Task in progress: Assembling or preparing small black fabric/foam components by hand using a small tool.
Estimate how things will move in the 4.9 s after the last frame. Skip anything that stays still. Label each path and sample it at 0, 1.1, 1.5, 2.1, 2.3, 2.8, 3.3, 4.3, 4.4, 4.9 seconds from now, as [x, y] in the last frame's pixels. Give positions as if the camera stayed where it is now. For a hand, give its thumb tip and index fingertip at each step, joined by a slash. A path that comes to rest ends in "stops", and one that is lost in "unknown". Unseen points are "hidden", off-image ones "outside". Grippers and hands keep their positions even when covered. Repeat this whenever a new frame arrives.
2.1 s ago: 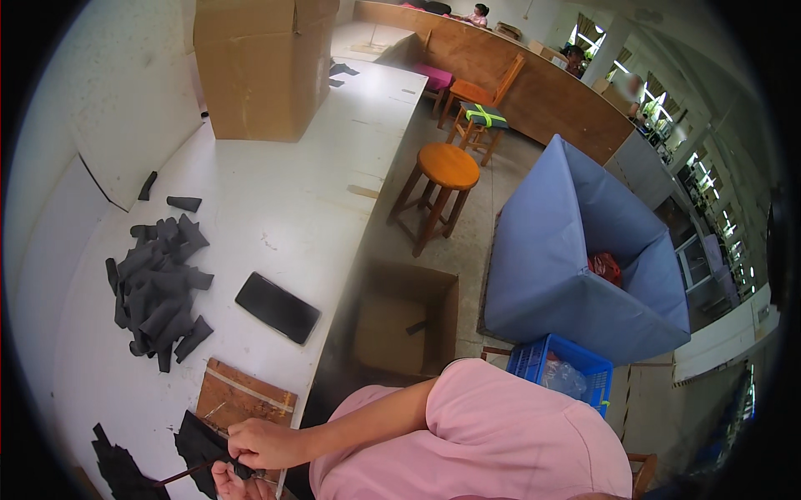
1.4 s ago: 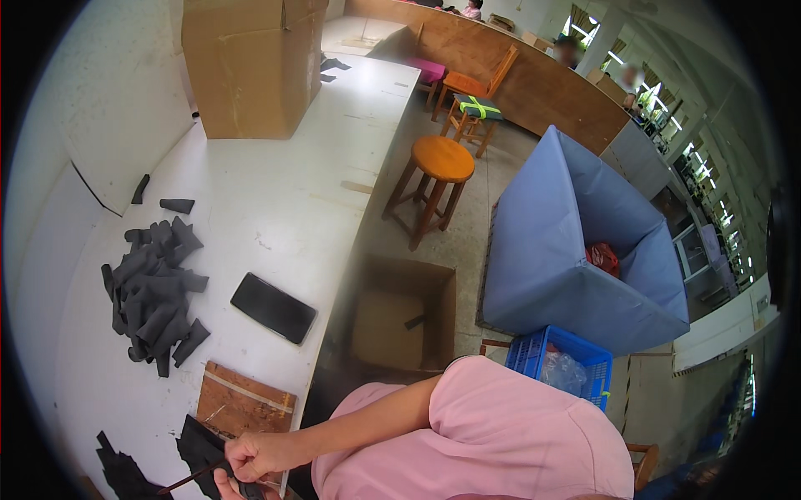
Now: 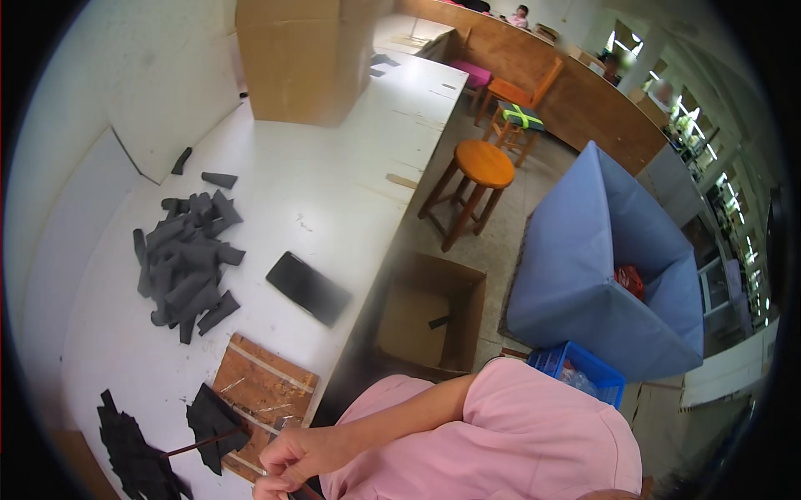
black fabric sleeve: hidden [288, 457] [214, 452] [206, 438] [183, 436] [200, 433] [195, 432] [201, 447] [193, 457] [196, 450]
left hand: [265, 470]/[249, 447] [267, 467]/[252, 440] [196, 460]/[191, 440] [189, 449]/[184, 433] [169, 447]/[162, 433] [192, 442]/[187, 437] [194, 445]/[187, 439] [190, 453]/[183, 447] [186, 466]/[177, 461] [193, 452]/[183, 443]
right hand: [278, 487]/[294, 482] [274, 444]/[279, 447] [194, 438]/[203, 441] [188, 427]/[201, 432] [166, 423]/[182, 427] [187, 419]/[202, 424] [186, 425]/[203, 432] [187, 427]/[194, 420] [197, 451]/[188, 429] [217, 445]/[215, 435]

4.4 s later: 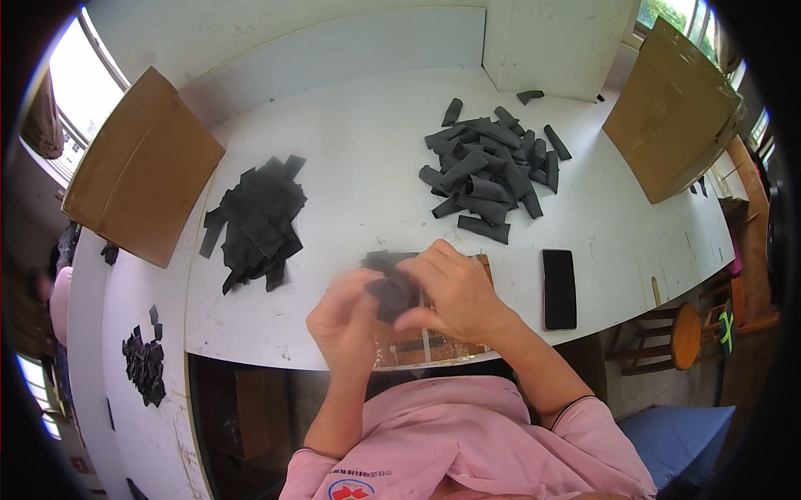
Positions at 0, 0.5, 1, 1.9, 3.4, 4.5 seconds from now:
black fabric sleeve: hidden hidden hidden hidden [304, 302] [437, 330]
left hand: [375, 295]/[376, 285] [408, 299]/[405, 283] [414, 285]/[412, 274] [366, 274]/[368, 263] [295, 302]/[287, 295] [424, 337]/[422, 341]
right hand: [399, 297]/[415, 278] [404, 307]/[415, 300] [405, 309]/[412, 298] [403, 310]/[422, 301] [411, 349]/[424, 350] [437, 342]/[444, 353]

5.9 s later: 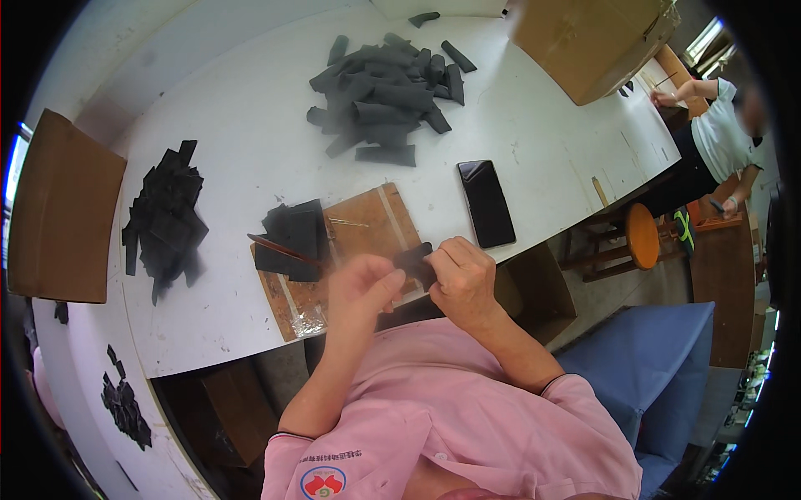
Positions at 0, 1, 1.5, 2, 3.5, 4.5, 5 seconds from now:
black fabric sleeve: [414, 262] [389, 259] [358, 243] [362, 245] [363, 315] [295, 255] [294, 249]
left hand: [395, 271]/[394, 274] [367, 276]/[365, 277] [357, 277]/[349, 268] [349, 281]/[343, 265] [347, 315]/[361, 266] [271, 263]/[264, 230] [272, 246]/[271, 227]
right hand: [438, 274]/[441, 270] [386, 305]/[402, 277] [384, 275]/[389, 275] [368, 287]/[372, 296] [369, 288]/[372, 299] [283, 224]/[300, 242] [301, 228]/[309, 220]

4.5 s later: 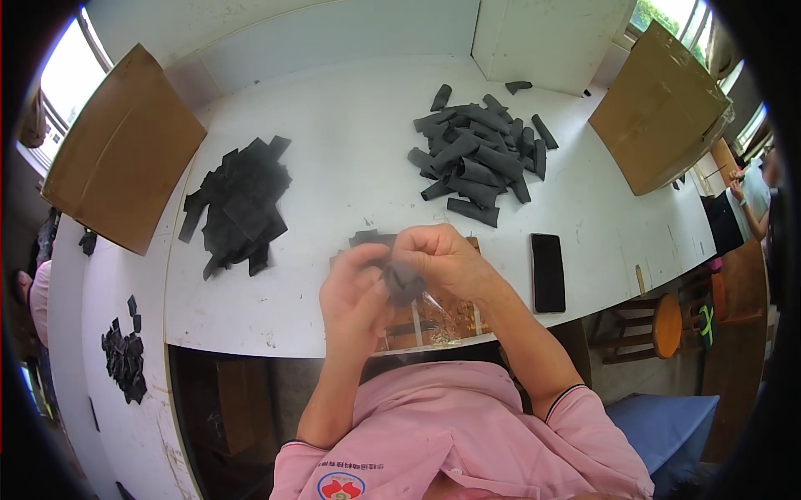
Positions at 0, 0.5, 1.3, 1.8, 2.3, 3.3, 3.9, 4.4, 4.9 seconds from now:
black fabric sleeve: [402, 281] [400, 275] [403, 264] [386, 275] hidden hidden hidden hidden hidden
black fabric sleeve: hidden hidden hidden hidden hidden [354, 268] [307, 282] [415, 327] [452, 319]
left hand: [384, 282]/[380, 251] [387, 267]/[388, 251] [418, 267]/[415, 257] [350, 259]/[367, 259] [360, 251]/[336, 239] [370, 299]/[368, 285] [284, 290]/[282, 281] [400, 329]/[398, 330] [432, 326]/[428, 329]
right hand: [396, 251]/[404, 270] [409, 259]/[412, 253] [404, 285]/[407, 281] [397, 287]/[406, 286] [464, 215]/[457, 235] [437, 280]/[446, 285] [452, 279]/[450, 290] [425, 336]/[414, 329] [437, 348]/[435, 336]

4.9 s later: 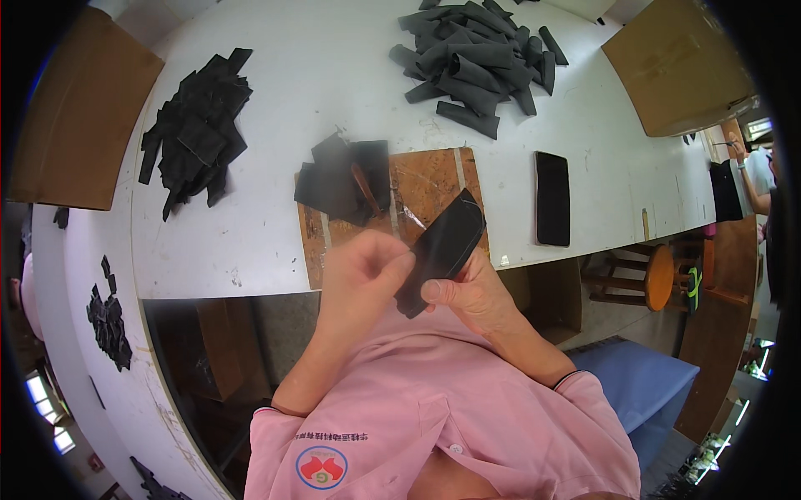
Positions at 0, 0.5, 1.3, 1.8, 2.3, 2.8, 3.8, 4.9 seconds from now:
black fabric sleeve: [442, 250] [452, 231] [453, 227] [451, 229] [445, 226] [443, 228] [400, 258] [403, 298]
left hand: [416, 259]/[411, 262] [398, 268]/[399, 248] [415, 269]/[416, 260] [408, 263]/[407, 258] [410, 267]/[408, 261] [408, 269]/[408, 258] [395, 267]/[391, 265] [386, 316]/[409, 267]
right hand: [422, 288]/[420, 272] [446, 238]/[438, 242] [453, 230]/[436, 240] [449, 235]/[435, 246] [444, 237]/[432, 244] [447, 237]/[431, 243] [401, 280]/[407, 262] [410, 268]/[411, 274]

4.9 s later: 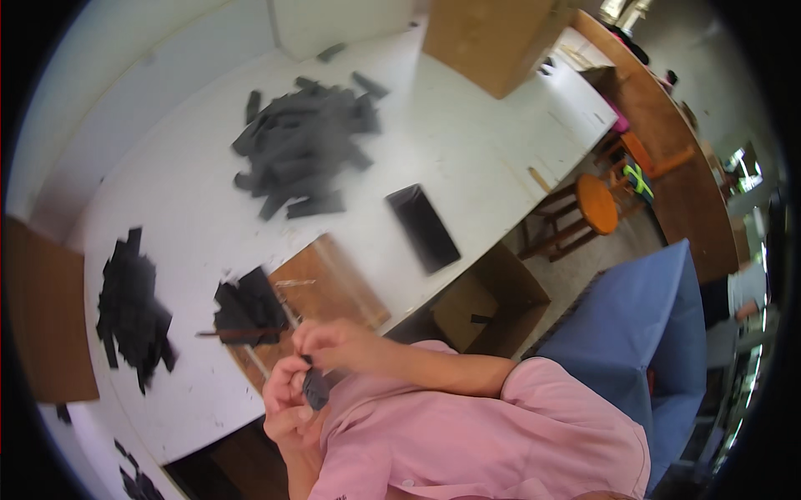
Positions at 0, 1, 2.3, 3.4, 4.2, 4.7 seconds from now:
black fabric sleeve: [314, 387] [232, 321] [233, 324] [185, 153] hidden hidden
black fabric sleeve: hidden hidden hidden [233, 320] [223, 335] [304, 350]
left hand: [304, 408]/[303, 363] [210, 329]/[213, 295] [238, 331]/[224, 312] [196, 313]/[197, 301] [190, 358]/[193, 352] [293, 371]/[303, 363]
right hand: [310, 362]/[315, 365] [230, 299]/[247, 312] [259, 332]/[273, 319] [182, 142]/[205, 188] [304, 358]/[312, 362] [290, 358]/[292, 352]

